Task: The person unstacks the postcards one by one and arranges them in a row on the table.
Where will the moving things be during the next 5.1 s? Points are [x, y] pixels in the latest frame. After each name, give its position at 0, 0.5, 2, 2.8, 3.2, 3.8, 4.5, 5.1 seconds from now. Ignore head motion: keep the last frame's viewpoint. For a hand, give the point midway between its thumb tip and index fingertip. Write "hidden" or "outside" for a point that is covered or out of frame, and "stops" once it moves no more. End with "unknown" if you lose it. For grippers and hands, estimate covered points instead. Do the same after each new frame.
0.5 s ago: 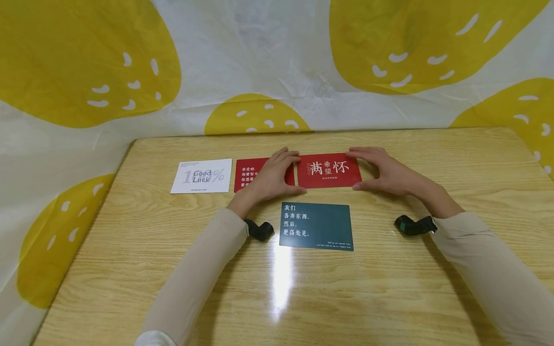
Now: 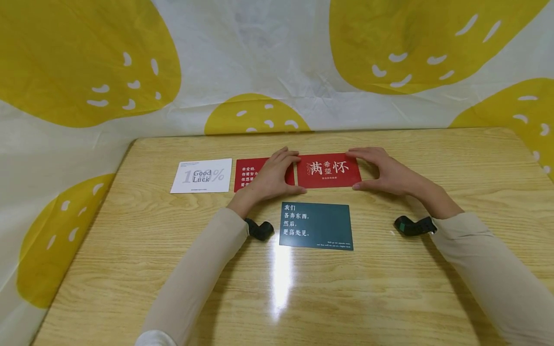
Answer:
left hand: [309, 175] [310, 175] [301, 214] [296, 224] stops

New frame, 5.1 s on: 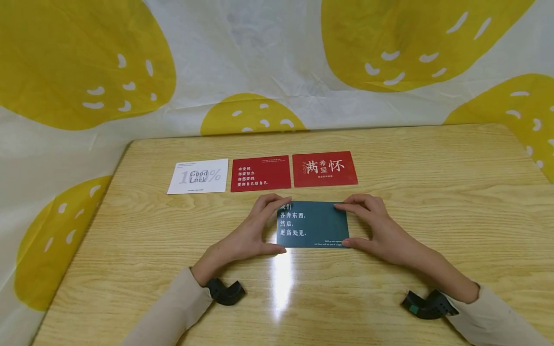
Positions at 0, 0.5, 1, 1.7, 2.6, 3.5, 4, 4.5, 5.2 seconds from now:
dark green postcard with white text: [313, 224] [319, 217] [335, 206] [358, 186] [380, 170] [394, 164] [395, 163] [391, 165] [390, 166]
left hand: [294, 226] [299, 219] [314, 208] [336, 190] [359, 171] [371, 166] stops
right hand: [345, 225] [351, 223] [367, 212] [394, 190] [418, 171] [432, 163] [430, 162] [422, 165] [423, 168]

